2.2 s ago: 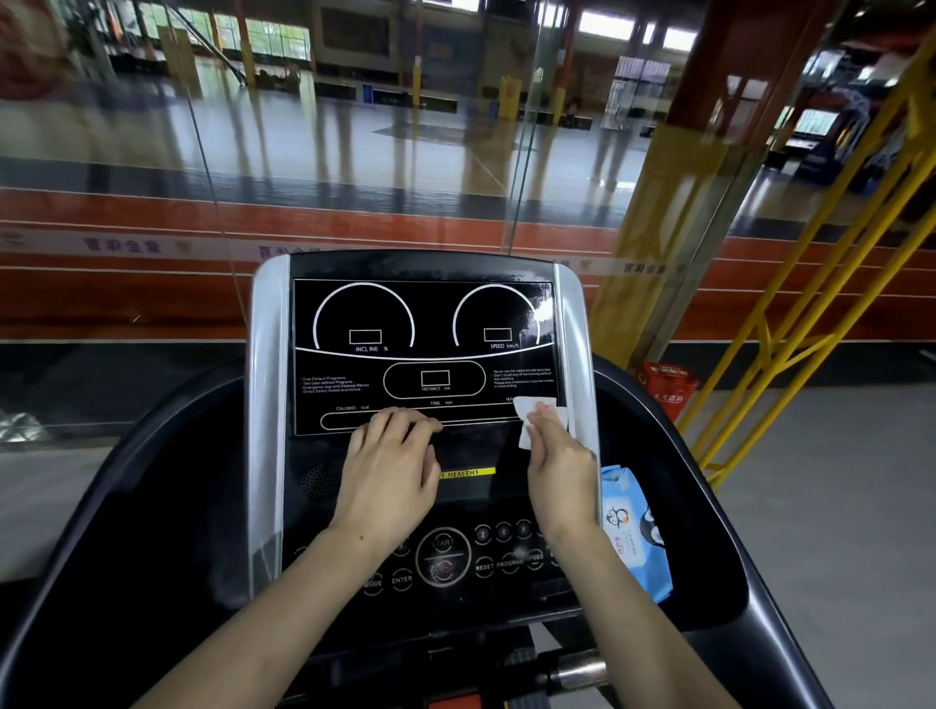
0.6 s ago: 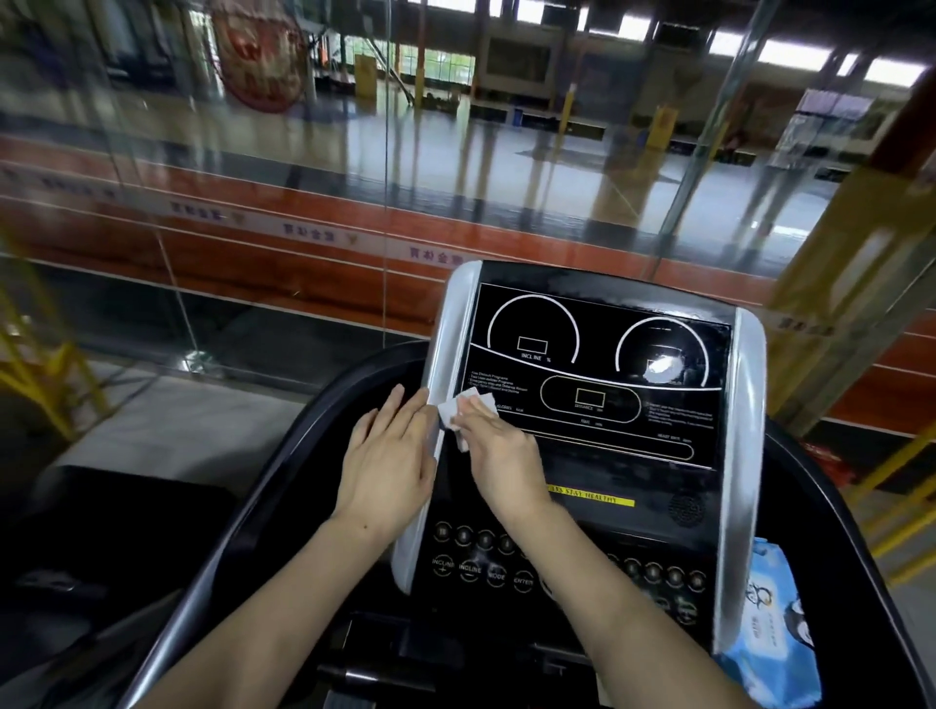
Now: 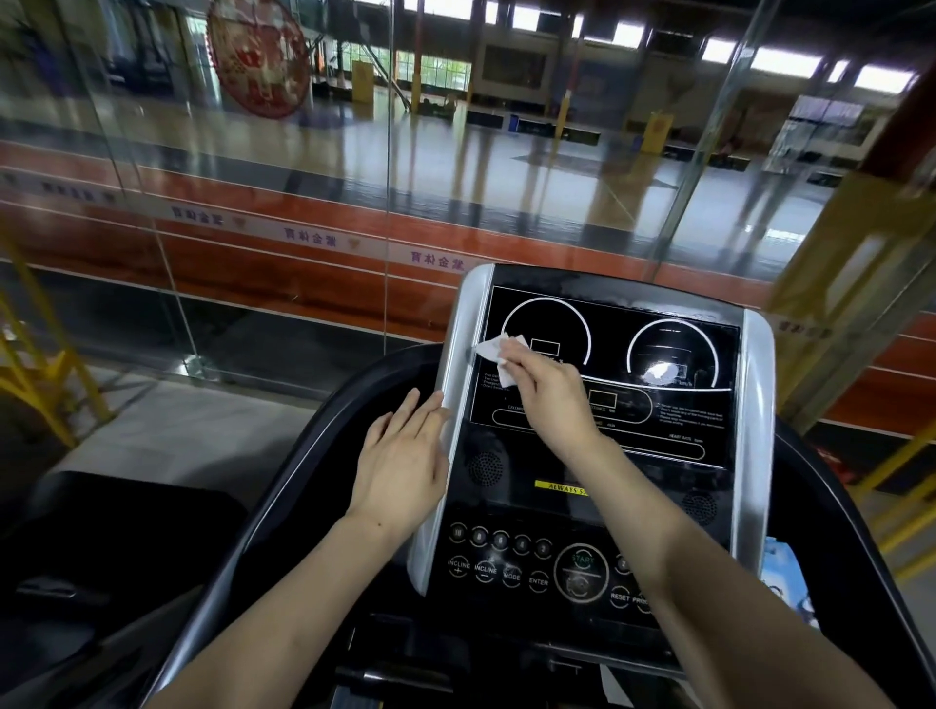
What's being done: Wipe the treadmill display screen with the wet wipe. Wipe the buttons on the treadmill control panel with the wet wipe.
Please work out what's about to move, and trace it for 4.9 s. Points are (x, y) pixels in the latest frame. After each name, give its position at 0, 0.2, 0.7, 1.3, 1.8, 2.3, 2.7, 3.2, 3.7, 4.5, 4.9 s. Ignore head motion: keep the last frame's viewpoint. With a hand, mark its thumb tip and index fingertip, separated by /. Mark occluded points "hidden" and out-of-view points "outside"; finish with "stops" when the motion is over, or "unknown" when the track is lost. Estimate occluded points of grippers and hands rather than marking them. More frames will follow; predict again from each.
white wet wipe: (502, 357) (487, 387) (524, 470) (672, 575) (679, 611) (669, 611) (684, 618) (674, 608) (707, 578) (669, 619) (688, 640)
left hand: (431, 447)/(446, 416) (433, 447)/(445, 419) (437, 462)/(450, 429) (624, 556)/(642, 544) (646, 601)/(649, 605) (665, 613)/(667, 612) (627, 585)/(641, 600) (661, 543)/(660, 555) (666, 565)/(646, 534) (652, 607)/(656, 579) (667, 601)/(670, 616)
right hand: (511, 369)/(501, 351) (496, 400)/(484, 391) (527, 468)/(514, 470) (687, 565)/(670, 551) (705, 615)/(697, 581) (661, 647)/(672, 618) (719, 600)/(721, 607) (683, 580)/(679, 569) (736, 543)/(748, 531) (690, 610)/(691, 591) (716, 603)/(711, 620)

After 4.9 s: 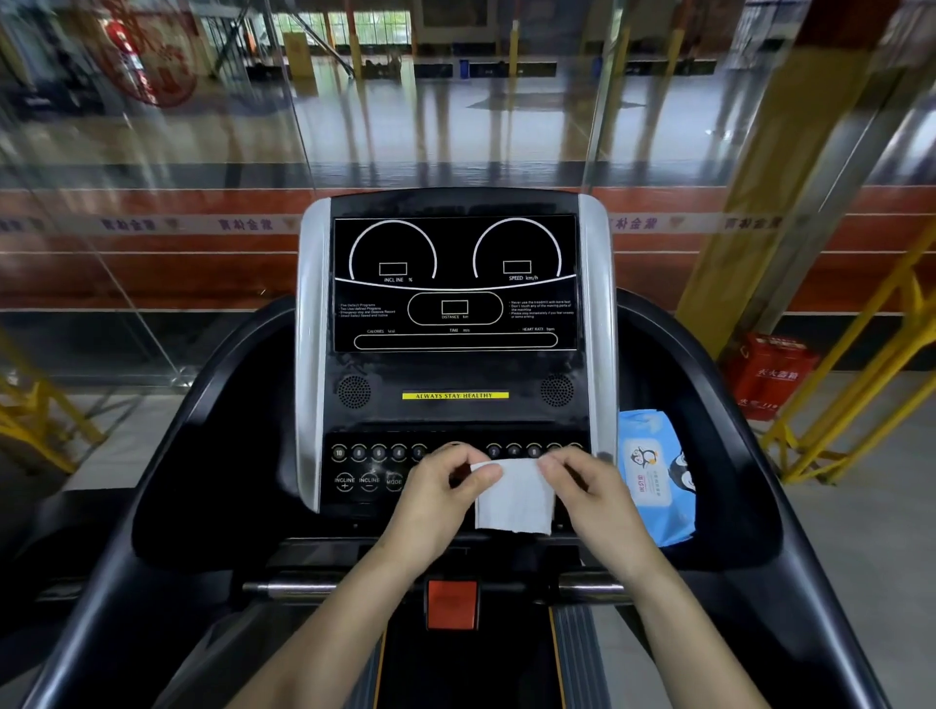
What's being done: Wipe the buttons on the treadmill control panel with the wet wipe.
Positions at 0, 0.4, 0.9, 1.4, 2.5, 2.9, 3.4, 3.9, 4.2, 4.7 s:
white wet wipe: (513, 496) (533, 510) (608, 420) (572, 469) (567, 452) (565, 446) (569, 472) (560, 461) (519, 467) (554, 475)
left hand: (498, 468)/(494, 478) (518, 480)/(510, 493) (505, 469)/(501, 415) (493, 477)/(493, 418) (491, 475)/(493, 417) (490, 479)/(494, 419) (465, 471)/(464, 414) (432, 469)/(434, 417) (438, 470)/(435, 416) (456, 470)/(453, 416)
right hand: (539, 461)/(533, 475) (535, 493)/(530, 484) (619, 429)/(611, 409) (556, 501)/(568, 462) (563, 479)/(563, 436) (569, 494)/(561, 429) (563, 503)/(567, 454) (552, 488)/(555, 443) (514, 502)/(513, 448) (549, 510)/(548, 456)

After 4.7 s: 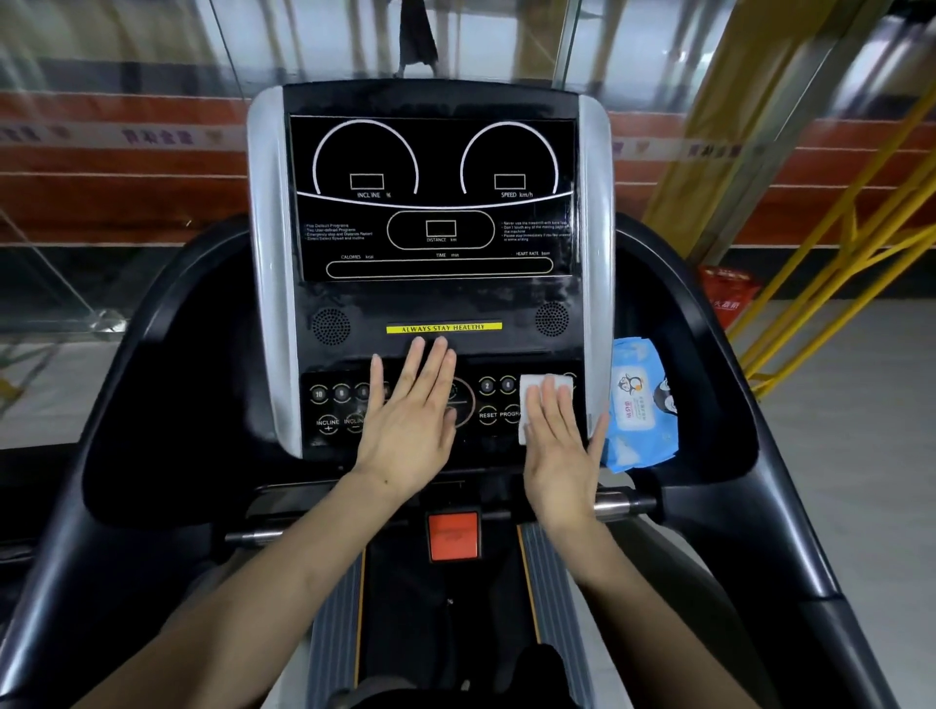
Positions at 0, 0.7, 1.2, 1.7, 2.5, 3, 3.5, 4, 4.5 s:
white wet wipe: (546, 405) (514, 385) (506, 387) (498, 391) (472, 386) (451, 413) (442, 428) (421, 413) (405, 391)
left hand: (450, 406)/(444, 350) (435, 411)/(422, 351) (427, 415)/(422, 353) (415, 426)/(408, 367) (398, 451)/(380, 397) (394, 464)/(375, 409) (381, 467)/(364, 414) (358, 472)/(341, 418) (333, 475)/(315, 419)
right hand: (540, 439)/(541, 386) (491, 413)/(508, 370) (483, 419)/(497, 372) (494, 436)/(487, 384) (483, 425)/(456, 379) (471, 454)/(439, 410) (460, 466)/(427, 429) (438, 444)/(404, 404) (418, 426)/(391, 381)

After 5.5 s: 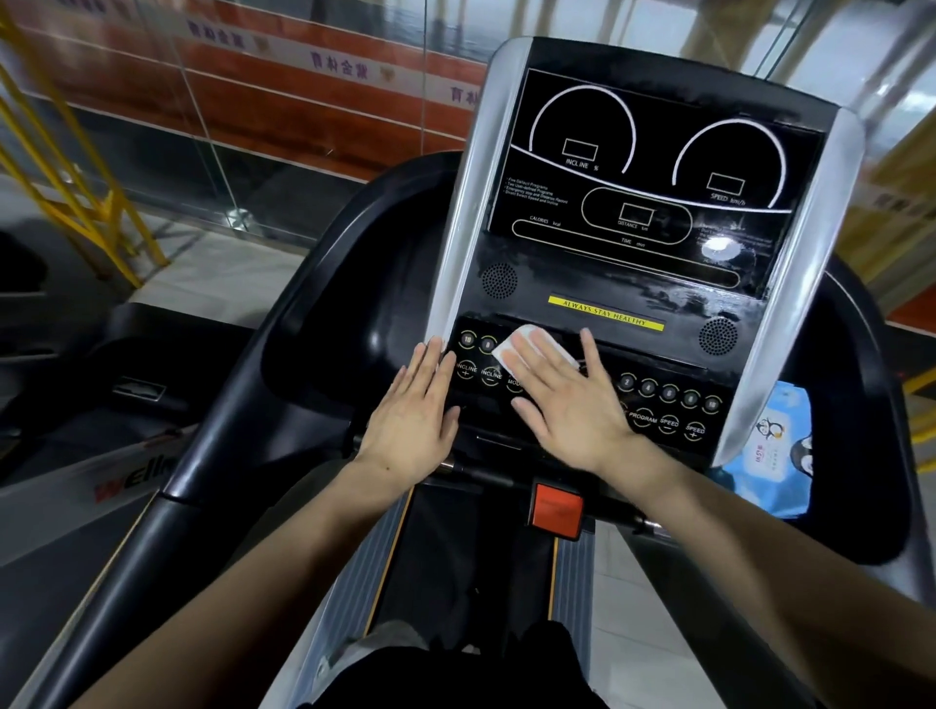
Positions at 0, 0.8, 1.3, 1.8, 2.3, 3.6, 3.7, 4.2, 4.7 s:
white wet wipe: (531, 355) (495, 367) (480, 343) (474, 340) (551, 364) (533, 376) (535, 376) (527, 356) (507, 351)
left hand: (453, 404)/(443, 350) (427, 394)/(430, 342) (421, 387)/(428, 329) (408, 384)/(428, 327) (408, 384)/(431, 327) (510, 358)/(516, 360) (517, 361)/(516, 368) (456, 359)/(462, 345) (409, 368)/(434, 305)
right hand: (521, 396)/(511, 347) (495, 404)/(482, 355) (477, 381)/(470, 333) (463, 380)/(464, 331) (522, 388)/(551, 346) (539, 370)/(542, 355) (539, 368)/(551, 351) (530, 359)/(535, 341) (472, 393)/(506, 349)

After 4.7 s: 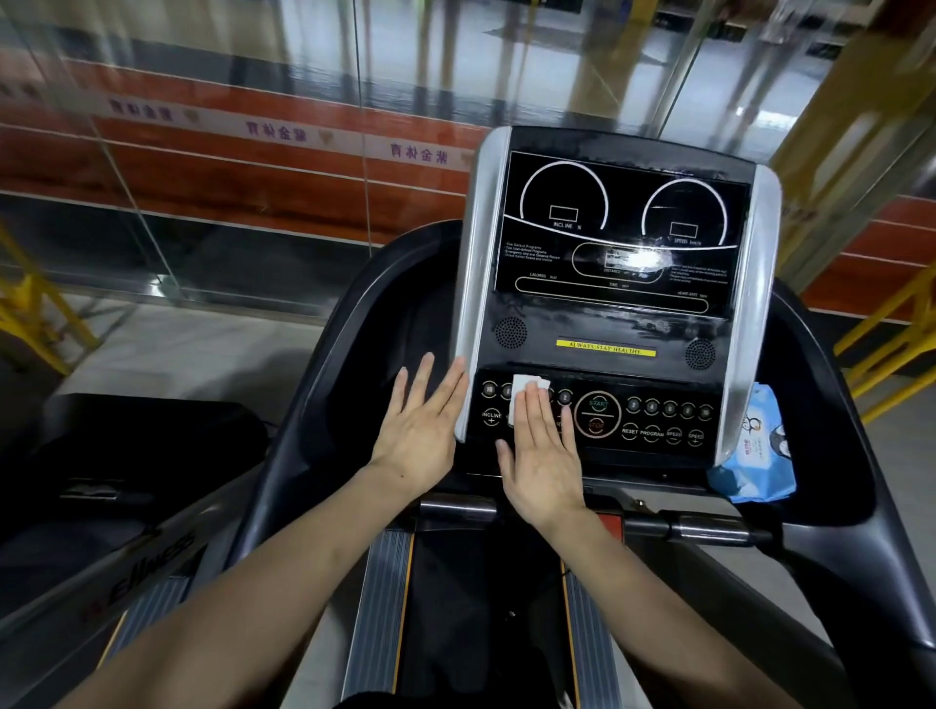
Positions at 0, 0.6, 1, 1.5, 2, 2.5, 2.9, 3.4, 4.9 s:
white wet wipe: (529, 395) (530, 386) (556, 395) (514, 383) (619, 393) (715, 401) (713, 419) (627, 405) (709, 416)
left hand: (444, 425)/(461, 364) (440, 427)/(460, 367) (436, 426)/(459, 365) (453, 428)/(463, 366) (545, 433)/(560, 369) (631, 440)/(653, 378) (632, 442)/(653, 381) (528, 449)/(537, 385) (641, 460)/(662, 400)
right hand: (504, 439)/(527, 393) (509, 426)/(524, 384) (533, 435)/(549, 393) (502, 426)/(514, 382) (603, 433)/(618, 391) (692, 438)/(714, 399) (687, 455)/(709, 418) (604, 444)/(621, 405) (701, 461)/(707, 419)

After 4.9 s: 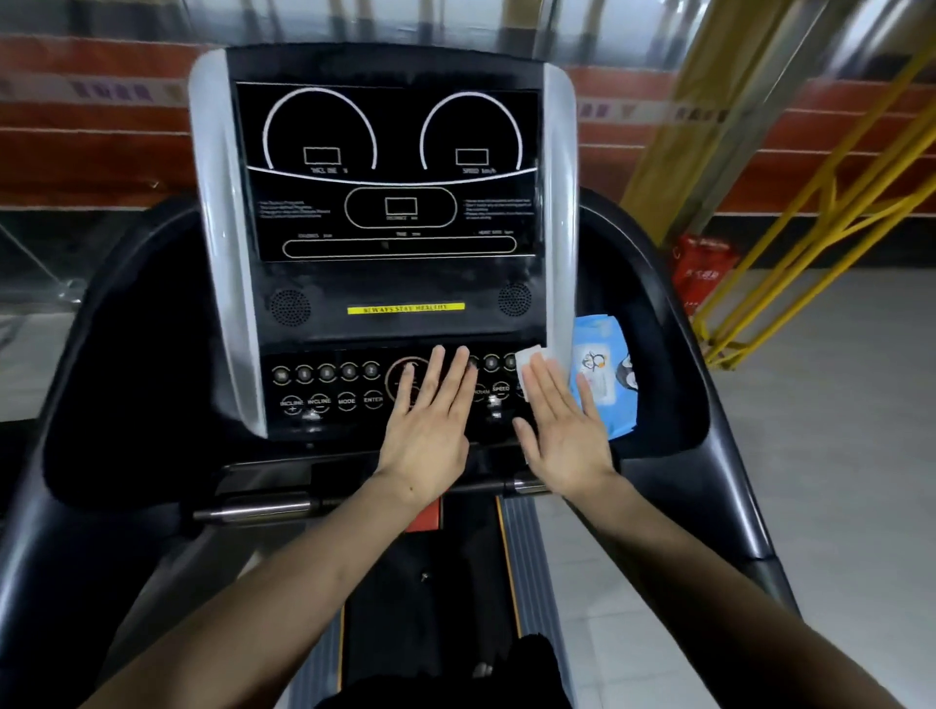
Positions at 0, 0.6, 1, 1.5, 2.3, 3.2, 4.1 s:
white wet wipe: (532, 365) (503, 398) (412, 393) (270, 408) (404, 421) (530, 402) (380, 569)
left hand: (456, 427)/(466, 360) (428, 451)/(427, 390) (337, 469)/(329, 406) (232, 486)/(218, 419) (344, 470)/(334, 404) (456, 457)/(454, 394) (294, 622)/(275, 548)
right hand: (524, 416)/(534, 368) (487, 447)/(496, 399) (409, 445)/(411, 395) (288, 459)/(273, 412) (428, 462)/(405, 423) (565, 452)/(539, 423) (404, 574)/(385, 563)

